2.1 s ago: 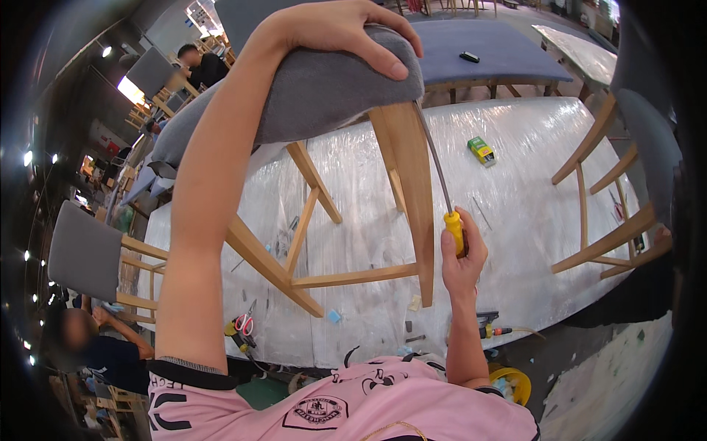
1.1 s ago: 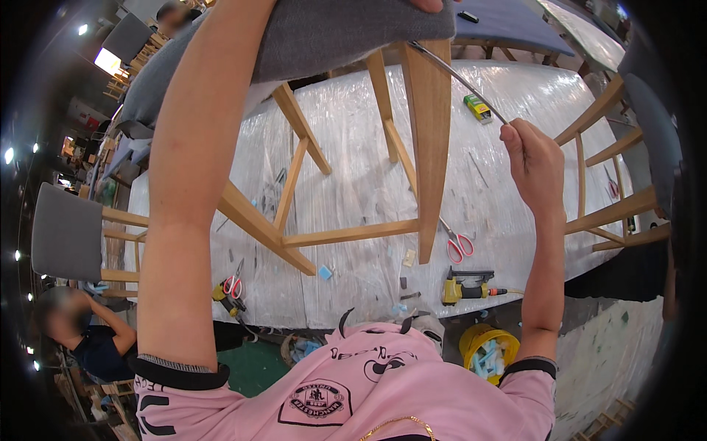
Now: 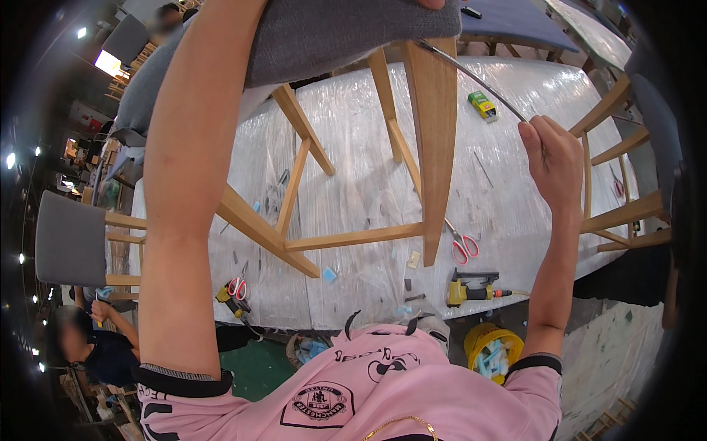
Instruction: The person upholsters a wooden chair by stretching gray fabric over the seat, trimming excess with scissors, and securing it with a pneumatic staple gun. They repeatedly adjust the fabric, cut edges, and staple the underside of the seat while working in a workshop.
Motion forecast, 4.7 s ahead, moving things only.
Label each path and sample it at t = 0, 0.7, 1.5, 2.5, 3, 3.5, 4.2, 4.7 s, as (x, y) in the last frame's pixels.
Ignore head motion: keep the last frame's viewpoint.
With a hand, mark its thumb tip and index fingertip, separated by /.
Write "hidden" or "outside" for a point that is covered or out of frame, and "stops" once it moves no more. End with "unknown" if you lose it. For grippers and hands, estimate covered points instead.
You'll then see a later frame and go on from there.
wooden chair with gray upholstery: (309, 92) (325, 87) (349, 98) (426, 125) (443, 126) (451, 149) (419, 137) (345, 117)
yellow-handled staple remover: (509, 107) (497, 119) (482, 126) (432, 125) (411, 111) (432, 183) (468, 160) (497, 99)
left hand: (438, 6)/outside (432, 33)/(451, 1) (425, 54)/(444, 31) (398, 112)/(439, 75) (419, 139)/(455, 114) (418, 168)/(468, 114) (473, 76)/(466, 64) (455, 56)/(454, 33)
right hand: (519, 123)/(535, 142) (507, 139)/(519, 163) (487, 142)/(495, 168) (447, 125)/(449, 134) (420, 112)/(420, 116) (451, 189)/(444, 198) (484, 174)/(481, 172) (507, 119)/(509, 129)

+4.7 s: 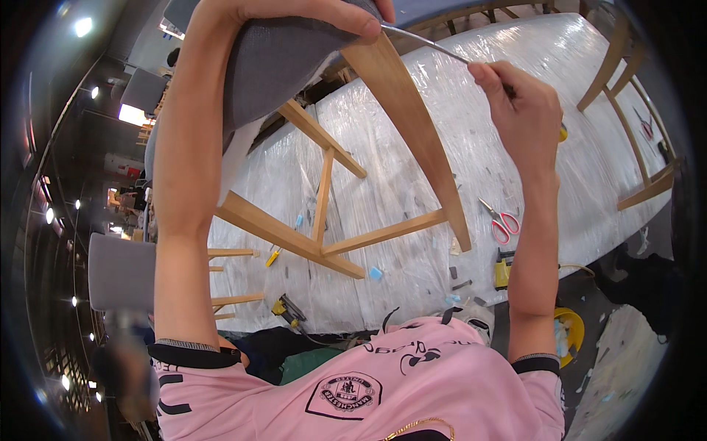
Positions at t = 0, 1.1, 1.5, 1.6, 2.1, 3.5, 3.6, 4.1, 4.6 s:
wooden chair with gray upholstery: (307, 116) (313, 89) (312, 87) (312, 85) (286, 108) (304, 85) (305, 86) (324, 85) (342, 73)
yellow-handled staple remover: (456, 56) (432, 95) (431, 84) (435, 78) (466, 118) (445, 88) (443, 82) (468, 106) (525, 15)
left hand: (376, 31)/(379, 12) (368, 4)/(379, 7) (370, 10)/(378, 12) (370, 18)/(376, 14) (389, 16)/(381, 14) (387, 1)/(377, 7) outside/(377, 6) (366, 17)/(381, 14) outside
right hand: (471, 71)/(484, 82) (442, 112)/(443, 115) (439, 97)/(441, 102) (445, 92)/(448, 96) (478, 134)/(482, 137) (454, 101)/(459, 105) (453, 98)/(458, 102) (485, 120)/(482, 127) (518, 8)/(511, 4)

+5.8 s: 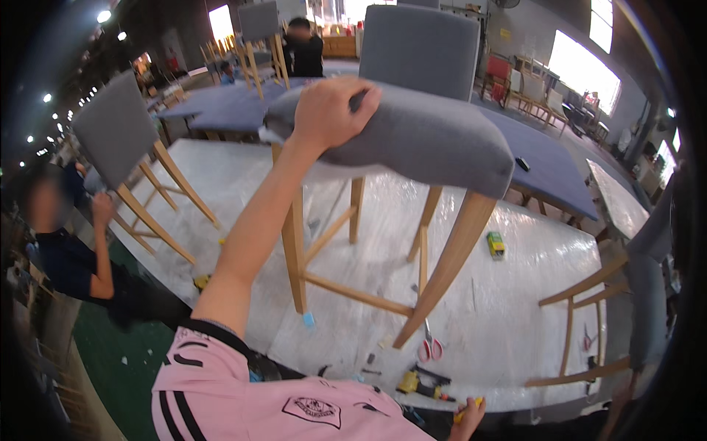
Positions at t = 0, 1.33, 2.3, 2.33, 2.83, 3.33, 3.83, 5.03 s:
wooden chair with gray upholstery: (387, 176) (386, 156) (394, 153) (394, 153) (388, 148) (388, 150) (387, 155) (375, 170)
yellow-handled staple remover: (466, 410) (431, 205) (426, 213) (425, 213) (431, 190) (422, 174) (451, 128) (460, 179)
left hand: (381, 97)/(374, 94) (390, 66)/(379, 73) (400, 73)/(388, 76) (400, 72)/(388, 76) (392, 67)/(379, 74) (390, 66)/(378, 72) (390, 68)/(378, 76) (395, 135)/(380, 73)
right hand: (473, 395)/(487, 390) (450, 243)/(469, 226) (439, 249)/(453, 229) (439, 249)/(453, 229) (460, 236)/(471, 210) (465, 207)/(472, 180) (515, 141)/(506, 119) (499, 205)/(510, 180)

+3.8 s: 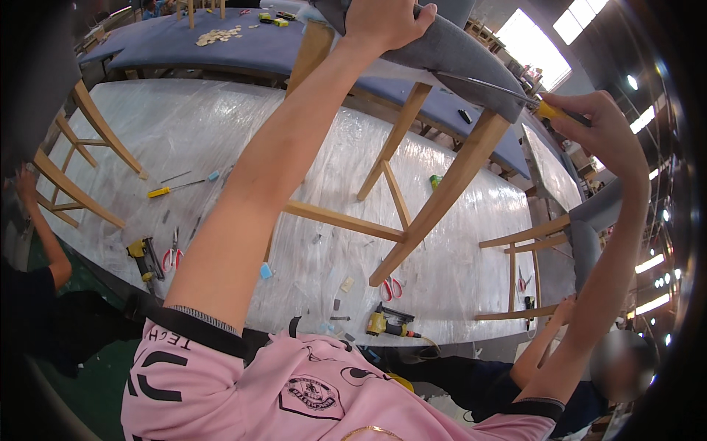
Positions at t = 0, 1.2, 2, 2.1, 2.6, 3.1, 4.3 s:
wooden chair with gray upholstery: (398, 90) (392, 106) (390, 109) (390, 107) (408, 106) (386, 101) (383, 79)
yellow-handled staple remover: (525, 99) (511, 140) (524, 105) (524, 111) (352, 321) (329, 267) (329, 267)
left hand: (434, 7)/(409, 8) (419, 74)/(434, 10) (420, 80)/(436, 10) (417, 81)/(435, 10) (411, 66)/(449, 30) (409, 54)/(440, 12) outside/(318, 14)
right hand: (555, 125)/(545, 101) (528, 169)/(533, 149) (553, 115)/(545, 96) (552, 126)/(543, 108) (354, 332)/(352, 323) (386, 256)/(381, 248) (457, 123)/(470, 132)

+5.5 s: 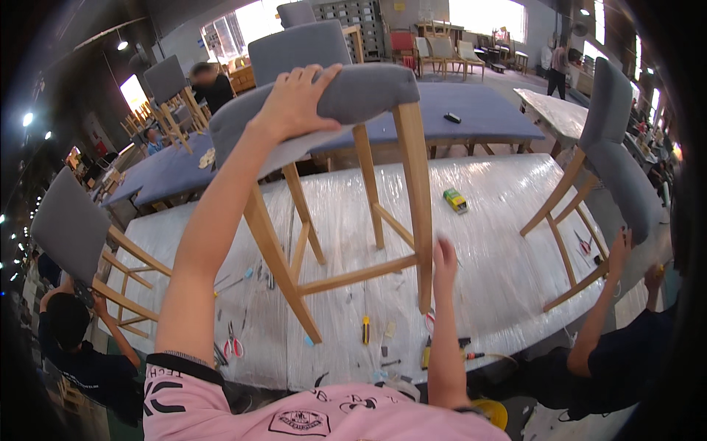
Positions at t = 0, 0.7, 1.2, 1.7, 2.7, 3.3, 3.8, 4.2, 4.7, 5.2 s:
wooden chair with gray upholstery: (323, 152) (334, 147) (333, 149) (345, 170) (348, 181) (332, 168) (343, 172) stops
yellow and black pneumatic staple gun: (444, 354) (446, 357) (476, 311) (467, 220) (459, 215) (439, 167) (448, 202) (448, 209) (442, 216) (437, 211)
left hand: (334, 124)/(337, 66) (394, 57)/(380, 38) (397, 107)/(392, 62) (399, 134)/(425, 85) (396, 155)/(432, 105) (402, 96)/(389, 72) (398, 147)/(420, 96) (392, 156)/(421, 104) (393, 154)/(420, 103) (385, 154)/(420, 102)
right hand: (435, 247)/(438, 239) (446, 356)/(440, 361) (478, 317)/(476, 312) (424, 226)/(437, 228) (417, 217)/(423, 208) (414, 187)/(421, 179) (411, 212)/(419, 213) (411, 214)/(414, 204) (409, 216)/(414, 207) (404, 217)/(408, 211)

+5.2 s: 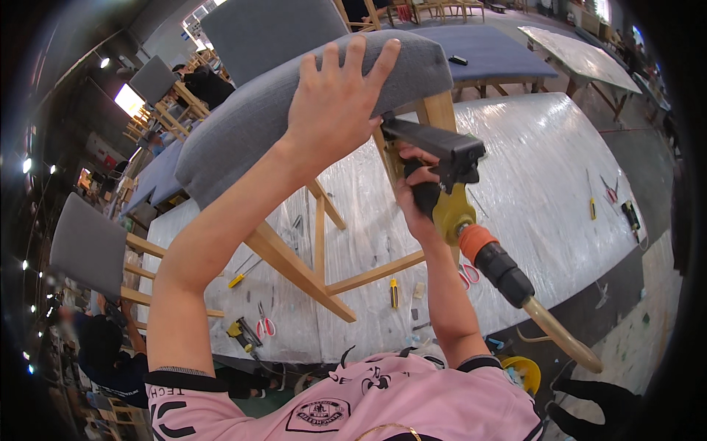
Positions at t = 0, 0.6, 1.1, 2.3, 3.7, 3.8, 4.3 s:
yellow and black pneumatic staple gun: (434, 176) (422, 138) (424, 159) (435, 136) (424, 156) (420, 160) (408, 148)
left hand: (371, 111)/(396, 45) (351, 48)/(330, 18) (361, 94)/(354, 30) (381, 103)/(392, 26) (346, 112)/(354, 42) (344, 114)/(353, 43) (326, 51)/(287, 4)
right hand: (404, 179)/(407, 172) (390, 155)/(393, 148) (389, 162)/(393, 165) (401, 155)/(412, 148) (391, 169)/(399, 165) (389, 173)/(397, 169) (372, 167)/(380, 161)

